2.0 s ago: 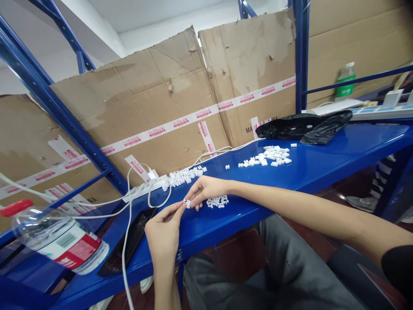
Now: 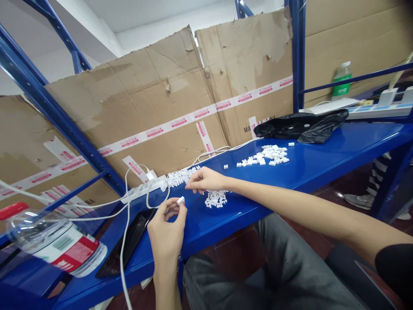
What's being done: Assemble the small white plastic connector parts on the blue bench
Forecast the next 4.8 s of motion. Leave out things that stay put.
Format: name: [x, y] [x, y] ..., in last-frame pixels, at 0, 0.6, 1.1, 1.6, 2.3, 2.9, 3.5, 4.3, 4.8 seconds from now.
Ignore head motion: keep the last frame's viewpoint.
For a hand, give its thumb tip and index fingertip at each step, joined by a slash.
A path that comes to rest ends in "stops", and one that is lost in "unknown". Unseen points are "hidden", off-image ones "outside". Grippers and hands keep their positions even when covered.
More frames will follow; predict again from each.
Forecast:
white connector block: [181, 201] [183, 203] [188, 201] [193, 202] [189, 201] stops
left hand: [185, 202]/[180, 200] [188, 204]/[184, 202] [191, 204]/[188, 201] [194, 205]/[193, 202] [192, 203]/[189, 200] [191, 203]/[187, 200] [191, 204]/[187, 199] [194, 205]/[190, 202] [193, 205]/[187, 195]
right hand: [187, 189]/[190, 193] [204, 192]/[200, 193] [200, 190]/[198, 193] [190, 195]/[192, 198] [190, 199]/[186, 197] [188, 197]/[187, 199] [189, 199]/[188, 199] [193, 203]/[191, 204] [191, 207]/[190, 205]

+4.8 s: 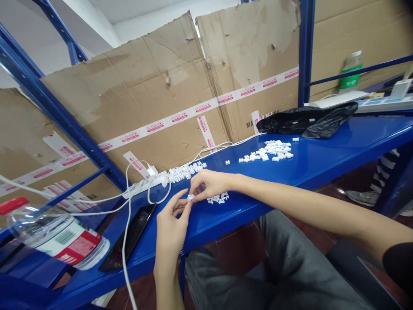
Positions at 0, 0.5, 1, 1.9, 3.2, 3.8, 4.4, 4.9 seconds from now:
white connector block: [190, 197] [191, 197] [192, 198] [211, 160] hidden hidden hidden hidden
left hand: [194, 201]/[188, 191] [194, 200]/[191, 197] [194, 200]/[191, 198] [192, 198]/[188, 195] [195, 200]/[192, 198] stops
right hand: [192, 203]/[191, 201] [193, 203]/[192, 201] [193, 203]/[191, 203] [213, 161]/[215, 164] [223, 154]/[230, 151] [226, 156]/[228, 158] [224, 159]/[228, 157] [224, 158]/[224, 160]

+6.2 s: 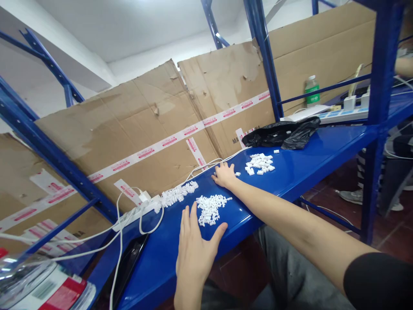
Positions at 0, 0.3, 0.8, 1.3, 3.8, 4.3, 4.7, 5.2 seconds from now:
pile of small white levers: [210, 208] [218, 200] [218, 190] [217, 183] hidden [210, 178] stops
left hand: [219, 221]/[193, 202] [232, 201]/[206, 192] [225, 187]/[215, 184] [223, 180]/[218, 174] unknown
right hand: [213, 175]/[217, 170] [213, 173]/[217, 170] [217, 173]/[216, 172] [209, 169]/[210, 172] [227, 174]/[226, 176] [227, 173]/[233, 178] [230, 173]/[233, 176] [232, 175]/[234, 180]

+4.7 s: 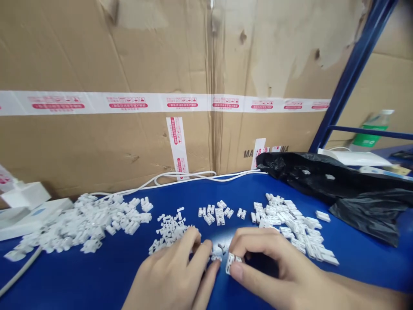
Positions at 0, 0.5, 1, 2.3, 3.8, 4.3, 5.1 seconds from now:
white connector block: [233, 263] [236, 278] [234, 274] [232, 278] [235, 285] [233, 279] [233, 277]
small white lever: [216, 257] [215, 257] [217, 259] hidden [232, 307] [229, 293] [226, 287]
left hand: [206, 259]/[208, 252] [207, 257]/[210, 254] [209, 268]/[214, 274] [222, 277]/[228, 298] outside/[232, 309] [221, 284]/[228, 303] [222, 276]/[225, 289]
right hand: [231, 266]/[234, 269] [235, 287]/[232, 295] [234, 280]/[242, 299] [231, 296]/[240, 306] outside/[224, 288] [233, 297]/[226, 284] [233, 296]/[225, 289]

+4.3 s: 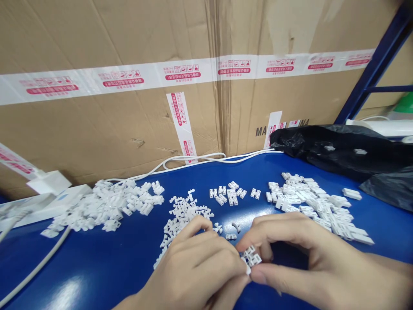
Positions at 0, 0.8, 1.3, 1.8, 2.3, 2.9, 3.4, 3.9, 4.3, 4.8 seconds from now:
white connector block: [251, 257] [251, 254] [248, 241] [255, 258] [258, 263] [256, 264] [258, 273] [259, 278] [262, 283] [261, 282]
small white lever: [247, 270] [244, 264] [243, 258] [254, 281] [250, 277] [248, 272] [252, 282] [252, 284] stops
left hand: [238, 261]/[247, 279] [239, 254]/[243, 266] [239, 254]/[248, 265] [250, 272]/[253, 285] [244, 267]/[246, 285] [242, 264]/[244, 281] [244, 268]/[247, 282] [244, 270]/[249, 287] [244, 269]/[247, 295] [244, 270]/[250, 292]
right hand: [252, 275]/[243, 260] [252, 274]/[243, 265] [252, 258]/[237, 243] [261, 291]/[238, 267] [270, 307]/[240, 263] [264, 303]/[238, 268] [262, 308]/[235, 290] outside/[237, 289] outside/[233, 286] outside/[233, 284]

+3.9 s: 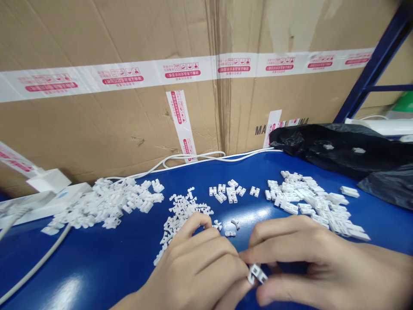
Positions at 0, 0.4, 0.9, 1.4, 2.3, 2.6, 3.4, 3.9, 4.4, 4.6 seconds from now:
white connector block: [258, 273] [260, 278] [259, 277] [248, 254] [238, 245] [234, 235] [237, 238] [240, 245] [235, 255] [235, 256]
small white lever: [251, 279] [252, 281] [252, 280] [245, 262] [236, 254] [231, 243] [236, 246] [238, 251] hidden hidden
left hand: [243, 265]/[248, 282] [243, 264]/[246, 289] [243, 265]/[249, 286] [236, 249]/[237, 273] [230, 244]/[235, 253] [227, 234]/[234, 236] [234, 234]/[237, 239] [240, 238]/[251, 234] [245, 247]/[230, 253] [244, 248]/[229, 257]
right hand: [262, 309]/[236, 284] outside/[232, 281] outside/[232, 279] [255, 274]/[239, 258] [257, 247]/[242, 253] [255, 241]/[227, 228] [255, 238]/[240, 247] [253, 248]/[248, 255] [256, 255]/[240, 256] [257, 256]/[240, 259]

